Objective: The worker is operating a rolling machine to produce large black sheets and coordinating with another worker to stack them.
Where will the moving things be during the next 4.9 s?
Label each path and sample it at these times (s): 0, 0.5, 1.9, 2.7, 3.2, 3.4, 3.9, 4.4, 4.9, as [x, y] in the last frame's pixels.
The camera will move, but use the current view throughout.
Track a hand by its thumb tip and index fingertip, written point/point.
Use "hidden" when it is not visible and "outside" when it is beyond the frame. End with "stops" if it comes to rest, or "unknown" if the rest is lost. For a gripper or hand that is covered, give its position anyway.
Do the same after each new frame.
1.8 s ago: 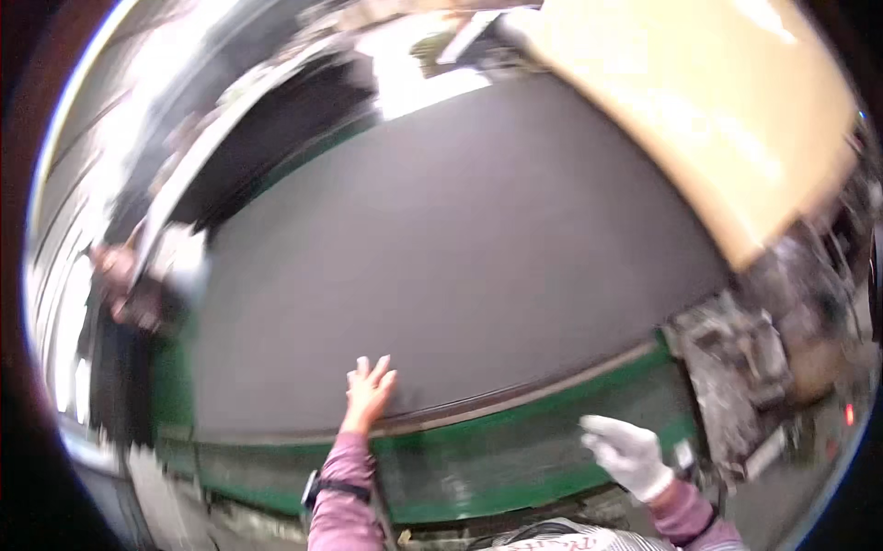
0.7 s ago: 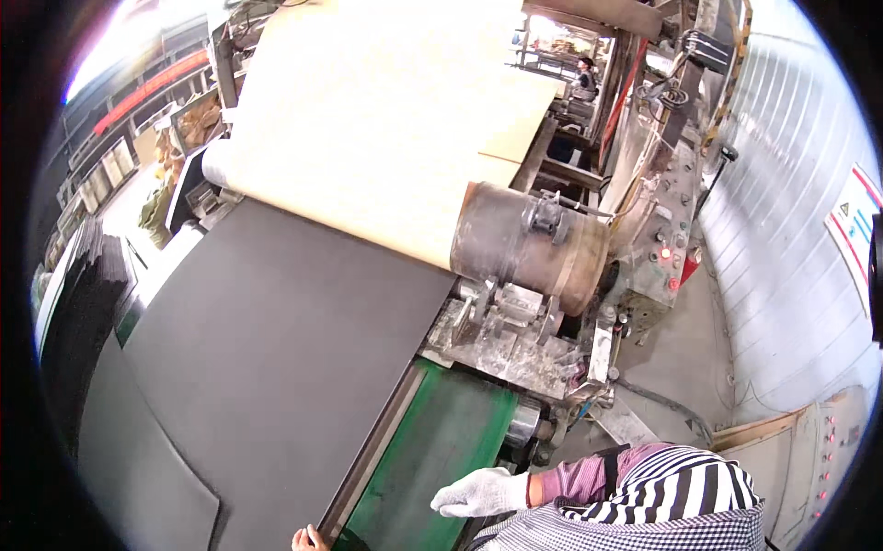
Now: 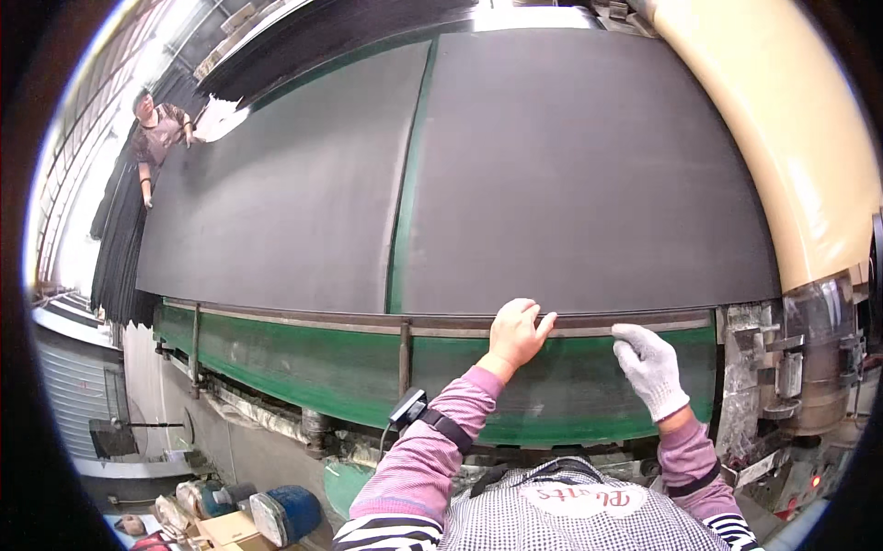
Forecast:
large black sheet: [579, 172] [642, 177] hidden hidden hidden hidden hidden hidden hidden
large black sheet: [283, 193] [384, 182] [607, 166] [579, 168] [561, 169] [547, 170] [573, 182] [613, 172] [688, 176]
large black sheet: hidden hidden hidden hidden outside outside outside [344, 178] [449, 171]
left hand: [543, 316]/[530, 310] [448, 307]/[438, 306] [521, 299]/[518, 291] [642, 300]/[639, 284] [484, 298]/[488, 283] [452, 298]/[450, 290] [485, 306]/[473, 299] [394, 279]/[381, 266] [397, 290]/[391, 297]
right hand: [622, 347]/[620, 336] [544, 295]/[542, 281] [642, 495]/[642, 485] [589, 522]/[583, 521] [648, 516]/[644, 513] [641, 498]/[639, 489] [617, 380]/[615, 370] [574, 290]/[576, 263] [609, 292]/[609, 279]

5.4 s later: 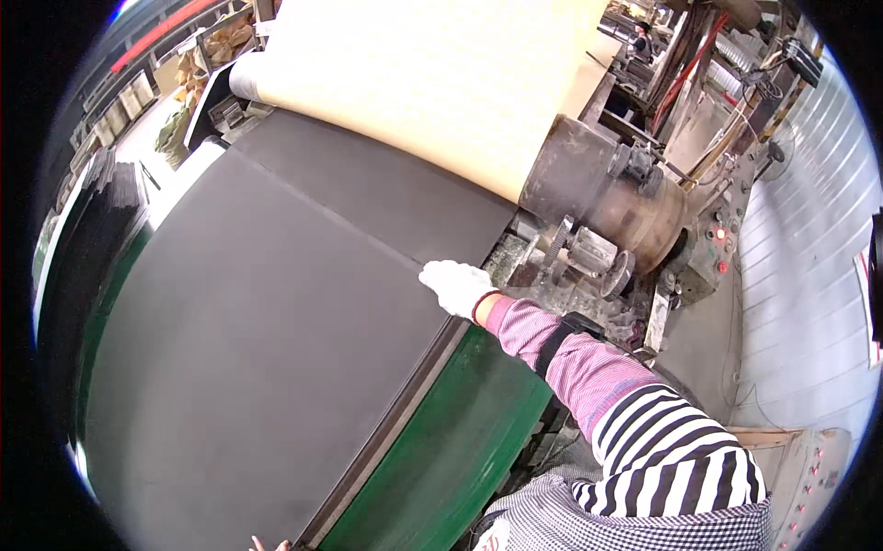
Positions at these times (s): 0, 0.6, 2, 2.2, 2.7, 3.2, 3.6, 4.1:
large black sheet: [248, 351] [286, 301] [294, 318] [309, 297] [254, 347] [275, 324] [287, 276] [366, 197]
large black sheet: hidden hidden [149, 496] [149, 496] [149, 496] [175, 473] [173, 486] [220, 378]
left hand: [281, 547]/[274, 541] [356, 465]/[345, 453] [335, 475]/[326, 478] [309, 496]/[309, 502] [343, 458]/[331, 459] [297, 523]/[275, 524] [270, 534]/[274, 541] [303, 532]/[296, 530]
right hand: [444, 293]/[432, 281] [492, 452]/[476, 444] [519, 465]/[511, 460] [522, 466]/[521, 462] [511, 449]/[500, 440] [379, 444]/[359, 432] [385, 385]/[363, 375] [448, 293]/[435, 283]

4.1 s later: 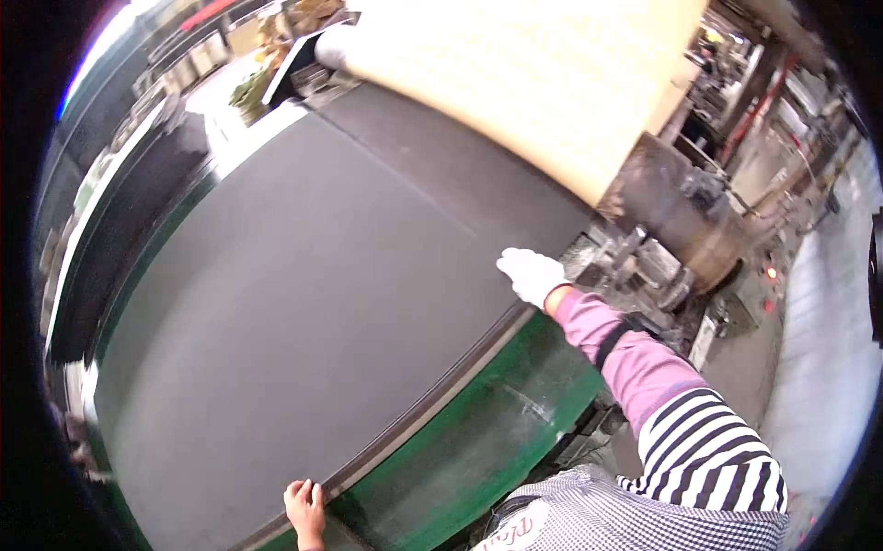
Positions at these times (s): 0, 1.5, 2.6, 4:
large black sheet: [283, 317] hidden [401, 231] [465, 173]
large black sheet: hidden hidden [179, 422] [290, 306]
left hand: [316, 487]/[309, 484] [463, 298]/[445, 285] [397, 391]/[388, 376] [275, 496]/[277, 503]
right hand: [518, 279]/[508, 267] [768, 262]/[768, 254] [700, 405]/[696, 407] [494, 298]/[488, 289]

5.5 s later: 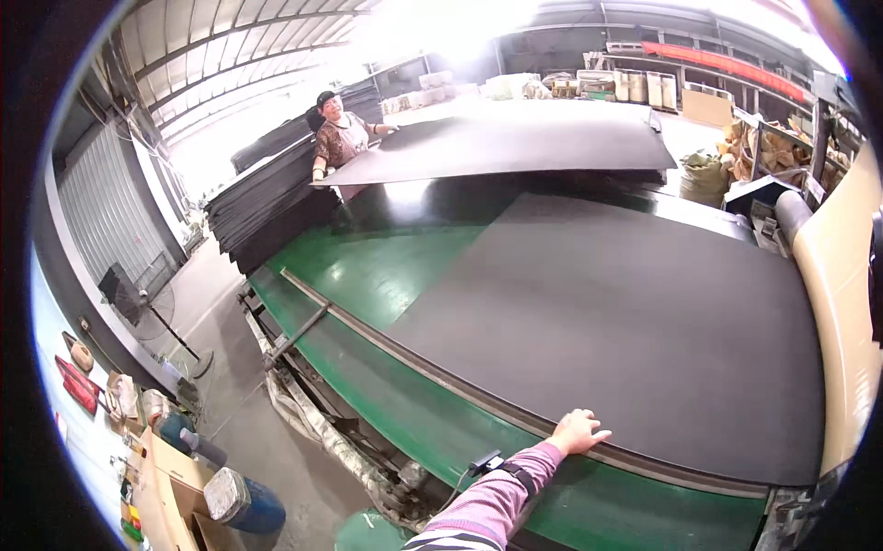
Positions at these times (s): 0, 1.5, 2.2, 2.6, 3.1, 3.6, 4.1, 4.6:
large black sheet: [628, 324] [733, 376] [790, 379] [807, 389] hidden hidden hidden hidden
large black sheet: [504, 145] [538, 299] [657, 342] [716, 365] [721, 363] [615, 323] [620, 318] [734, 373]
left hand: [602, 432]/[590, 425] [494, 390]/[479, 365] [508, 386]/[501, 382] [530, 420]/[543, 409] [655, 466]/[653, 450] [594, 436]/[587, 428] [560, 406]/[540, 405] [578, 430]/[562, 432]
right hand: outside [697, 475]/[701, 464] [729, 464]/[731, 457] [767, 471]/[768, 471] [711, 515]/[717, 502] outside outside outside

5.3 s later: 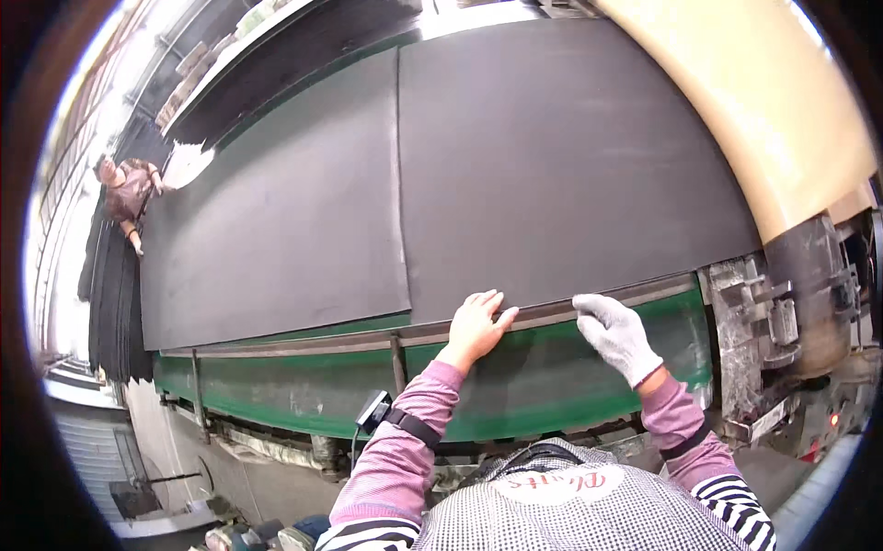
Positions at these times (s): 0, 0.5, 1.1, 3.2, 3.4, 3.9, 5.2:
large black sheet: [559, 165] [601, 155] [682, 151] hidden hidden hidden hidden
large black sheet: [283, 220] [372, 197] [511, 164] [556, 177] [517, 167] [533, 170] [696, 147]
large black sheet: hidden hidden hidden [254, 197] [254, 197] [285, 219] [545, 166]
left hand: [504, 312]/[488, 295] [311, 321]/[300, 323] [379, 327]/[378, 311] [410, 312]/[405, 316] [469, 314]/[451, 319] [337, 324]/[312, 310] [400, 320]/[402, 314]
right hand: [588, 323]/[583, 308] [533, 278]/[535, 269] [651, 251]/[652, 245] [608, 395]/[601, 399] [592, 360]/[587, 365] [578, 315]/[574, 315] [686, 253]/[687, 253]

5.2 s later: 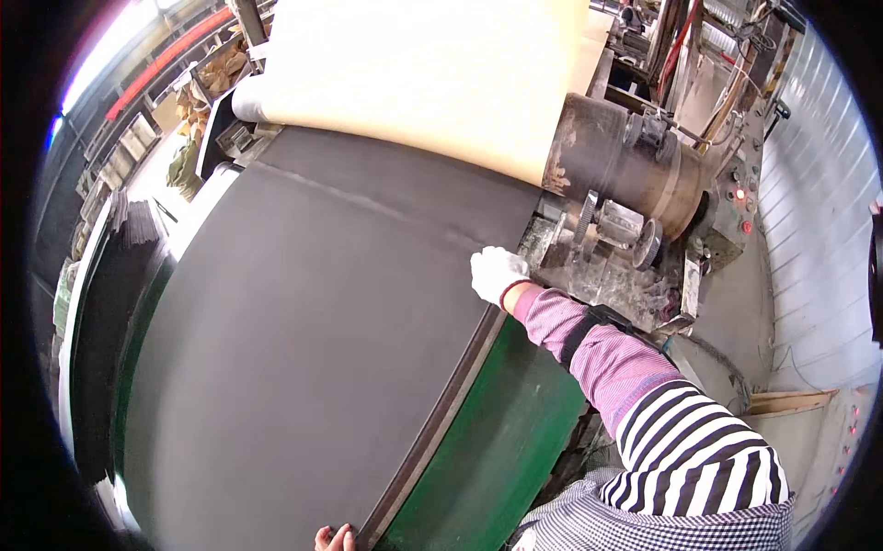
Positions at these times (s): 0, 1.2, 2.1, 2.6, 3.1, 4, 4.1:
large black sheet: [297, 351] [282, 387] [263, 400] [294, 346] [314, 323] [415, 177] hidden
large black sheet: hidden hidden hidden hidden [225, 495] [303, 353] [305, 333]
left hand: [346, 534]/[344, 528] [359, 504]/[349, 502] [347, 514]/[345, 525] [327, 509]/[310, 506] [313, 537]/[283, 524] [350, 536]/[338, 521] [361, 511]/[349, 502]
right hand: [480, 271]/[483, 267] [586, 380]/[576, 368] [550, 280]/[546, 292] [401, 419]/[388, 407] [393, 434]/[379, 413] [481, 270]/[483, 268] [485, 266]/[488, 260]

